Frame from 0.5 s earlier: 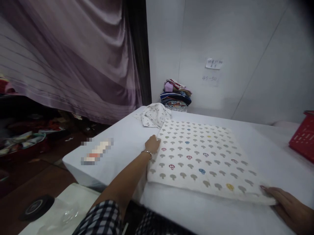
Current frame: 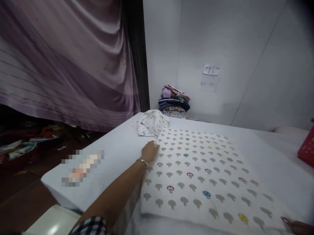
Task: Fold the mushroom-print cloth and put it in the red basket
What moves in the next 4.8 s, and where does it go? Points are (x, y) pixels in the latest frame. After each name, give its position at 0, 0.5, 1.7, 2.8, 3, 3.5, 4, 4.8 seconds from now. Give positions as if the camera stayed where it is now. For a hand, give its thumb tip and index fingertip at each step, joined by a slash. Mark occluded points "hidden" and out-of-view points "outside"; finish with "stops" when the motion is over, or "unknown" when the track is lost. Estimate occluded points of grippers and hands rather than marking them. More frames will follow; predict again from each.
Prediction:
mushroom-print cloth: (201, 166) (198, 165) (199, 172) (200, 166) (200, 167) (201, 171) stops
left hand: (158, 146)/(155, 145) (156, 152)/(156, 147) (146, 215)/(157, 209) (160, 186)/(157, 191) (156, 198)/(158, 194) (155, 234)/(164, 214) (168, 219)/(166, 215) (174, 185)/(172, 169)

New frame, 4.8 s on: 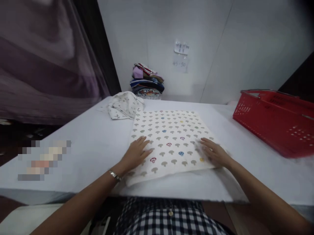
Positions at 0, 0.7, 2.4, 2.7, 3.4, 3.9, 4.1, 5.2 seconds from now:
mushroom-print cloth: (171, 138) (169, 138) (169, 137) (173, 128) (174, 124) (175, 127) (174, 127) (175, 125)
left hand: (149, 151)/(148, 141) (150, 134)/(146, 127) (142, 107)/(139, 106) (152, 100)/(146, 95) (152, 149)/(151, 138) (147, 153)/(145, 141) (148, 154)/(149, 146) (162, 148)/(163, 147)
right hand: (203, 148)/(199, 143) (188, 135)/(188, 129) (194, 106)/(198, 103) (198, 103)/(204, 100) (214, 144)/(217, 135) (220, 156)/(224, 148) (220, 153)/(219, 145) (197, 147)/(193, 146)

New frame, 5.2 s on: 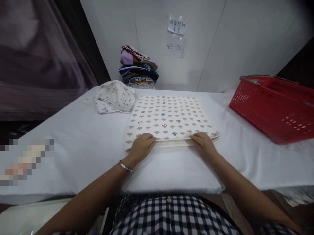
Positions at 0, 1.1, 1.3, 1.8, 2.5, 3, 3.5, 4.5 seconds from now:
left hand: (156, 142)/(157, 141) (156, 149)/(157, 148) (156, 147)/(156, 146) (155, 145)/(157, 146) (153, 143)/(155, 143) (151, 139)/(156, 138) (158, 146)/(157, 144) (158, 142)/(157, 141)
right hand: (192, 140)/(189, 139) (193, 146)/(190, 145) (194, 145)/(190, 144) (195, 145)/(191, 144) (194, 143)/(189, 139) (193, 137)/(188, 135) (191, 144)/(188, 145) (187, 141)/(187, 143)

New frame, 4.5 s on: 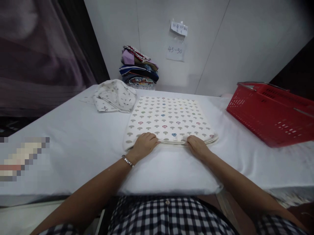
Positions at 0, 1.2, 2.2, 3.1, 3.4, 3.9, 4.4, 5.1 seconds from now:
left hand: (159, 142)/(158, 141) (171, 142)/(173, 143) (169, 142)/(170, 144) (168, 144)/(170, 145) (170, 146)/(170, 146) (169, 143)/(169, 146) (170, 145)/(170, 147) (171, 145)/(170, 148)
right hand: (187, 142)/(187, 145) (182, 142)/(182, 145) (185, 143)/(181, 141) (184, 147)/(181, 146) (183, 145)/(181, 145) (185, 144)/(182, 144) (186, 146)/(182, 146) (186, 147)/(182, 147)

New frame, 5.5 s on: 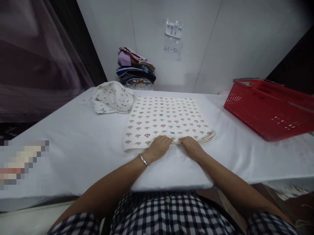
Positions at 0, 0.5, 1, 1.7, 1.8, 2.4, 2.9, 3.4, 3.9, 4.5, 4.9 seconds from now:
left hand: (168, 143)/(171, 144) (168, 143)/(170, 144) (170, 144)/(170, 144) (168, 142)/(170, 143) (169, 141)/(170, 143) (168, 144)/(170, 144) (162, 149)/(162, 147) (128, 152)/(126, 149) (122, 151)/(120, 148) (123, 157)/(120, 157) (145, 147)/(143, 145)
right hand: (183, 144)/(180, 145) (183, 140)/(180, 140) (181, 142)/(179, 143) (181, 147)/(177, 143) (180, 147)/(178, 142) (179, 145)/(176, 140) (179, 146)/(175, 144) (178, 146)/(175, 144) (177, 145)/(174, 145) stops

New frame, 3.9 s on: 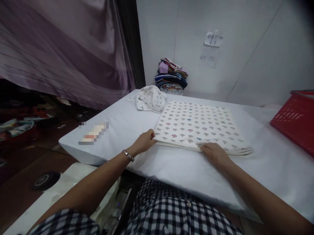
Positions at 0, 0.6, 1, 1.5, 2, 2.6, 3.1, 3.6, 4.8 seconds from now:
mushroom-print cloth: (198, 124) (196, 123) (193, 120) (191, 121) (190, 122) stops
left hand: (154, 141)/(153, 139) (154, 147)/(151, 146) (174, 143)/(171, 141) (195, 147)/(197, 148) (196, 147)/(197, 150) stops
right hand: (203, 150)/(200, 150) (204, 152)/(198, 149) (201, 150)/(198, 149) (201, 150)/(201, 148) (256, 149)/(253, 150) (250, 147)/(248, 149) (250, 146)/(249, 148) (252, 148)/(251, 151) (247, 146)/(250, 148)

